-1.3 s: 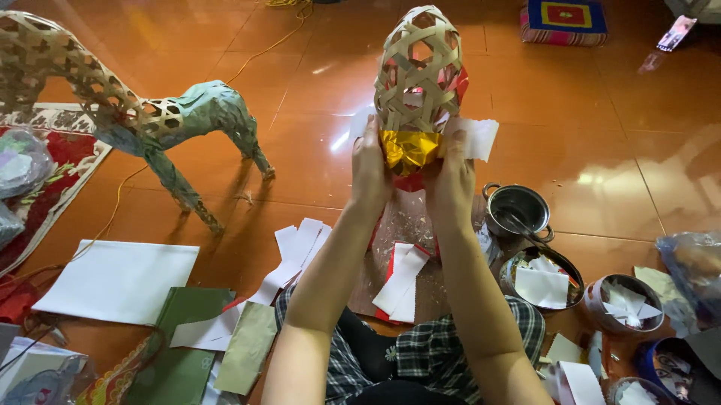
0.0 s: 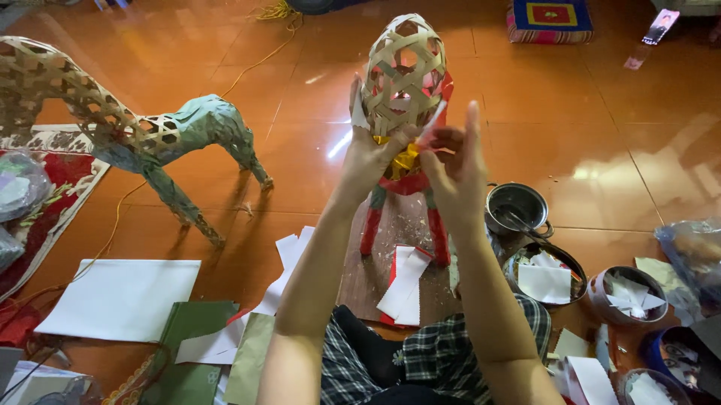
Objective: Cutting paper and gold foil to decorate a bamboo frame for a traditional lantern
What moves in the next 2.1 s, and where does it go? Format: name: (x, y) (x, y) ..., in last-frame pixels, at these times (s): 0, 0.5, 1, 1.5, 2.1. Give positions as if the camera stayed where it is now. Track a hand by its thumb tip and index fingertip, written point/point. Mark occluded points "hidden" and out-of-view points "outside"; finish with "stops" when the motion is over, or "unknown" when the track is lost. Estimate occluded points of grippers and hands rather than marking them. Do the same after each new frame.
red and white paper strip: (429, 124) (417, 131) (398, 138) (397, 136) (371, 130)
left hand: (423, 132)/(388, 93) (420, 130)/(392, 101) (351, 115)/(366, 94) (356, 126)/(340, 93) (379, 131)/(333, 64)
right hand: (428, 150)/(477, 107) (427, 132)/(466, 98) (421, 120)/(450, 87) stops

